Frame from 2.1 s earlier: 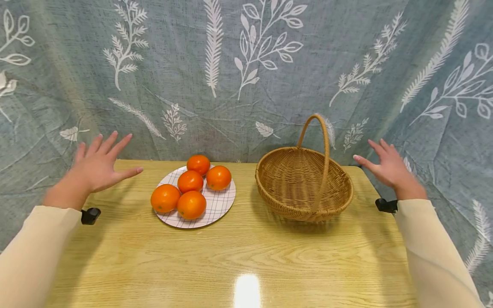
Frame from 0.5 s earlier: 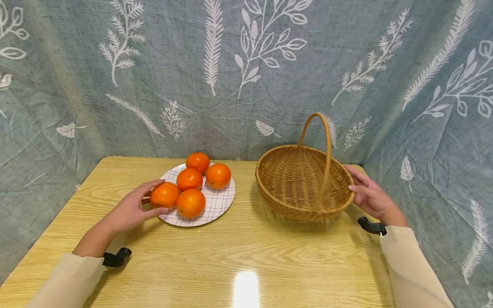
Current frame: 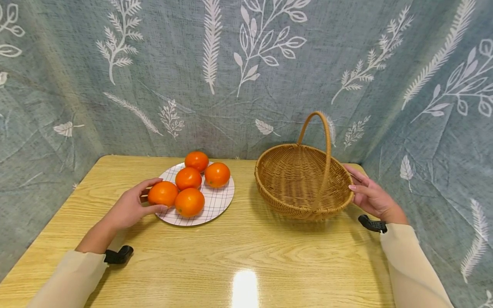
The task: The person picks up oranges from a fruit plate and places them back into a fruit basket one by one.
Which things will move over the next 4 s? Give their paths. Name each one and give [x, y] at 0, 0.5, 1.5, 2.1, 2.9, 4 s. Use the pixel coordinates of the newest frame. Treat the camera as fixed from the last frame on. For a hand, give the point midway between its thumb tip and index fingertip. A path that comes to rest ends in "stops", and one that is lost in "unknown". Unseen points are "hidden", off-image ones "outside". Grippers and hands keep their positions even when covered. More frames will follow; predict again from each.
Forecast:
orange: [163, 195] [161, 186] [228, 155] [269, 147] [309, 155] [312, 176]
left hand: [158, 192] [156, 183] [220, 152] [259, 144] [299, 152] [303, 174]

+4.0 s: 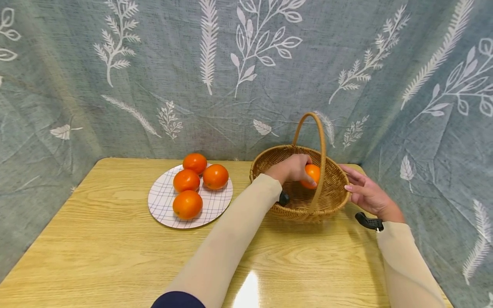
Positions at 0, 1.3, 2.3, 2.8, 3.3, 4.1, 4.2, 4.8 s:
orange: [310, 176] [292, 187] stops
orange: [187, 204] [187, 204] [187, 204] [187, 204] [188, 203] [187, 203] [188, 203] [196, 192]
left hand: [302, 175] [289, 167] [239, 167] [207, 189] [186, 196] [182, 199] [181, 199] [191, 189]

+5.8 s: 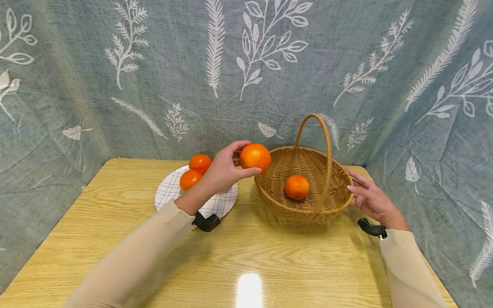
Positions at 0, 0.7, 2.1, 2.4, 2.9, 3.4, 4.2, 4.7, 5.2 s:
orange: [255, 158] [289, 146] [317, 153] [310, 160] [305, 166] [302, 172] [305, 187] stops
left hand: [247, 156] [280, 145] [305, 151] [301, 158] [296, 164] [294, 168] [284, 156] [263, 155] [239, 167]

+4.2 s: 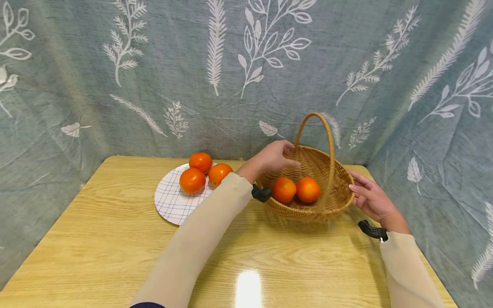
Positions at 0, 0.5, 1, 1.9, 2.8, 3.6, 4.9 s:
orange: [193, 181] [193, 181] [193, 181] [192, 181] [180, 178] [184, 174] [261, 152]
left hand: [285, 156] [264, 155] [240, 167] [194, 177] [174, 176] [177, 171] [252, 151]

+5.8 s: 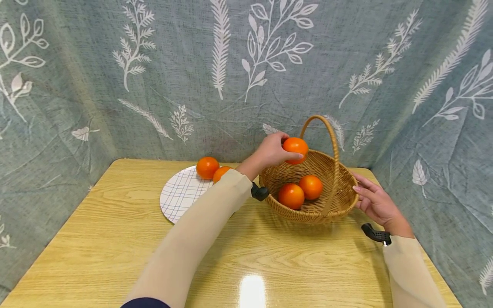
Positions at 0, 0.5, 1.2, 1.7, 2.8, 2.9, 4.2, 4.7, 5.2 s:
orange: [295, 151] [296, 157] [294, 172] [294, 178] stops
left hand: [285, 149] [287, 157] [287, 171] [285, 173] [263, 154] [259, 154] [196, 162] [200, 163] [201, 164]

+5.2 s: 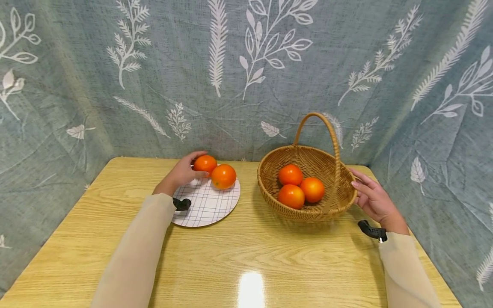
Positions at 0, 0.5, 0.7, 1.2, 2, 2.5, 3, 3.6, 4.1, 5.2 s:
orange: [205, 165] [203, 162] [203, 160] [213, 153] [258, 157] [275, 166] [278, 177] [276, 180] stops
left hand: [199, 162] [198, 159] [197, 157] [207, 151] [252, 155] [269, 166] [272, 176] [271, 181] [275, 178] [226, 168]

